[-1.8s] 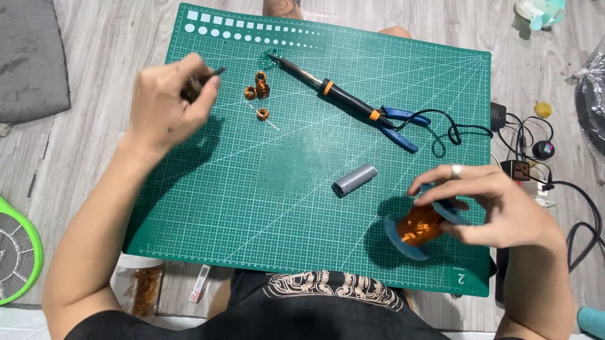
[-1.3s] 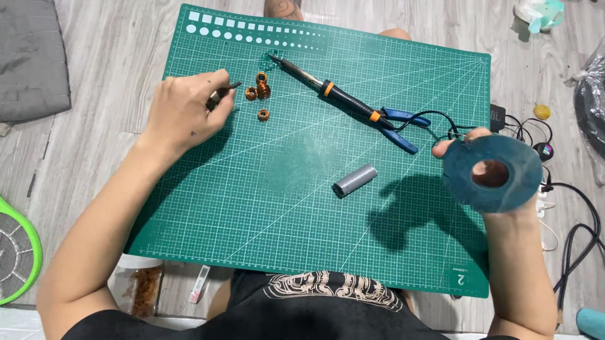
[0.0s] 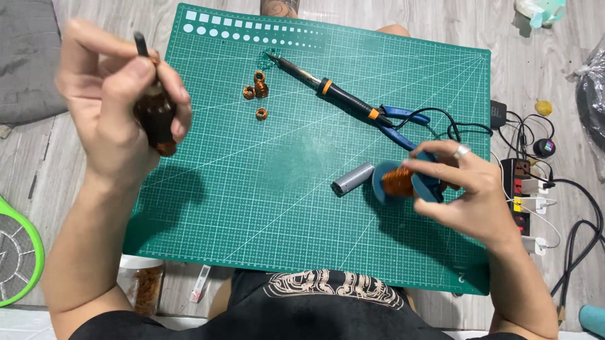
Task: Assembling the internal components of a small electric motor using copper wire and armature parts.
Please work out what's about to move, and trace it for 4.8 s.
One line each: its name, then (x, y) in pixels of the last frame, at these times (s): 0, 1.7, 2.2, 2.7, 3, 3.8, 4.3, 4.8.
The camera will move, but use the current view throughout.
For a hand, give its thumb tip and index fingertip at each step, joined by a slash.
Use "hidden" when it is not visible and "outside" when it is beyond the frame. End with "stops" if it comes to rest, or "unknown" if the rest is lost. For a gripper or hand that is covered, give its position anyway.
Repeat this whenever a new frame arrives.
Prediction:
spool of copper wire with blue ends: (403, 182) hidden (556, 228) (604, 62) (483, 73) (452, 80) stops
screwdriver with dark amber handle: (153, 106) (105, 86) (34, 54) (53, 78) (114, 97) (307, 155) (307, 157) (300, 154)
left hand: (142, 62)/(135, 67) (131, 81)/(125, 88) (38, 45)/(41, 44) (59, 70)/(54, 81) (32, 100)/(50, 126) (321, 156)/(313, 147) (319, 157)/(311, 149) (316, 152)/(307, 147)
right hand: (419, 199)/(406, 162) outside (554, 197)/(542, 187) outside (486, 78)/(502, 62) (339, 161)/(340, 123) (339, 162)/(334, 154) (332, 172)/(329, 149)

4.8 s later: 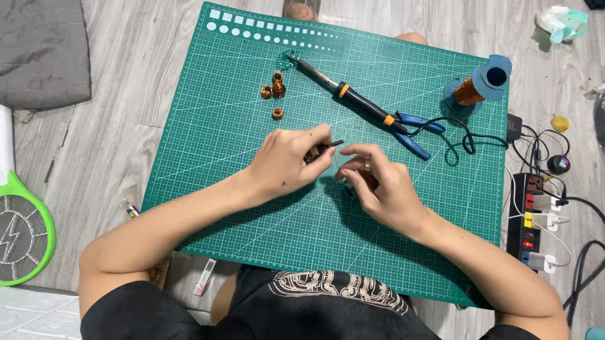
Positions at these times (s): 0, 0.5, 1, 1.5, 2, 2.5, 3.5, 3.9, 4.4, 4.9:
screwdriver with dark amber handle: (315, 154) (314, 162) (320, 163) (328, 168) (321, 178) (318, 172) (310, 176) (312, 178) (318, 191) (329, 184)
left hand: (332, 152)/(323, 147) (338, 165)/(333, 166) (336, 167)/(330, 158) (336, 171)/(329, 162) (340, 181)/(333, 167) (346, 170)/(338, 175) (334, 145)/(333, 153) (334, 151)/(332, 156) (348, 176)/(348, 163) (356, 183)/(351, 186)
right hand: (346, 173)/(344, 150) (348, 165)/(352, 139) (349, 173)/(343, 148) (347, 170)/(345, 159) (345, 184)/(349, 170) (354, 175)/(355, 163) (363, 172)/(347, 156) (363, 167)/(348, 154) (358, 161)/(356, 154) (363, 167)/(363, 157)

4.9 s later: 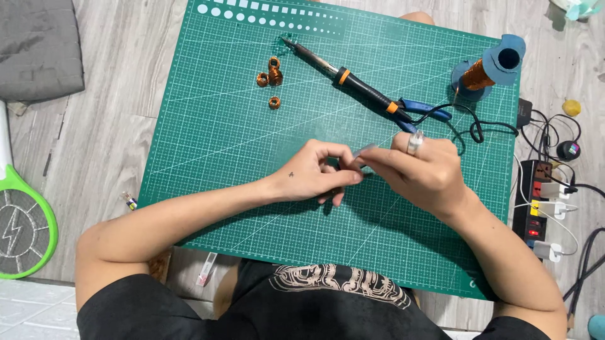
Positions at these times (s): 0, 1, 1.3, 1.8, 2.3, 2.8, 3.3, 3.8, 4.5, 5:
screwdriver with dark amber handle: (331, 179) (311, 173) (311, 173) (311, 175) (313, 178) (313, 179) (320, 167) (318, 170) (321, 173) (322, 182)
left hand: (359, 179)/(354, 182) (335, 138)/(342, 146) (334, 138)/(341, 148) (335, 142)/(340, 150) (336, 143)/(339, 152) (337, 147)/(339, 153) (341, 147)/(348, 148) (340, 145)/(349, 148) (340, 155)/(347, 154) (341, 158)/(348, 161)
right hand: (367, 162)/(367, 152) (360, 172)/(360, 162) (369, 167)/(350, 155) (373, 163)/(348, 150) (374, 162)/(351, 150) (375, 160)/(353, 149) (358, 168)/(363, 145) (354, 171)/(354, 156) (352, 165)/(353, 156) (356, 165)/(358, 158)

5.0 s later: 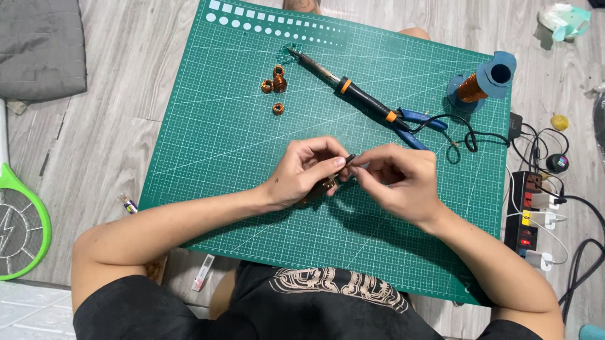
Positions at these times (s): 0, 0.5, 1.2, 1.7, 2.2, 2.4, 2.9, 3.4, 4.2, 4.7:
screwdriver with dark amber handle: (322, 184) (326, 181) (320, 173) (326, 180) (325, 185) (325, 186) (321, 177) (320, 171) (316, 180) (320, 182)
left hand: (341, 161)/(348, 165) (341, 163)/(345, 169) (348, 170)/(351, 172) (343, 165)/(348, 172) (340, 166)/(341, 176) (343, 171)/(343, 181) (349, 182)/(355, 181) (336, 149)/(343, 152) (333, 147)/(340, 157) (340, 165)/(340, 164)

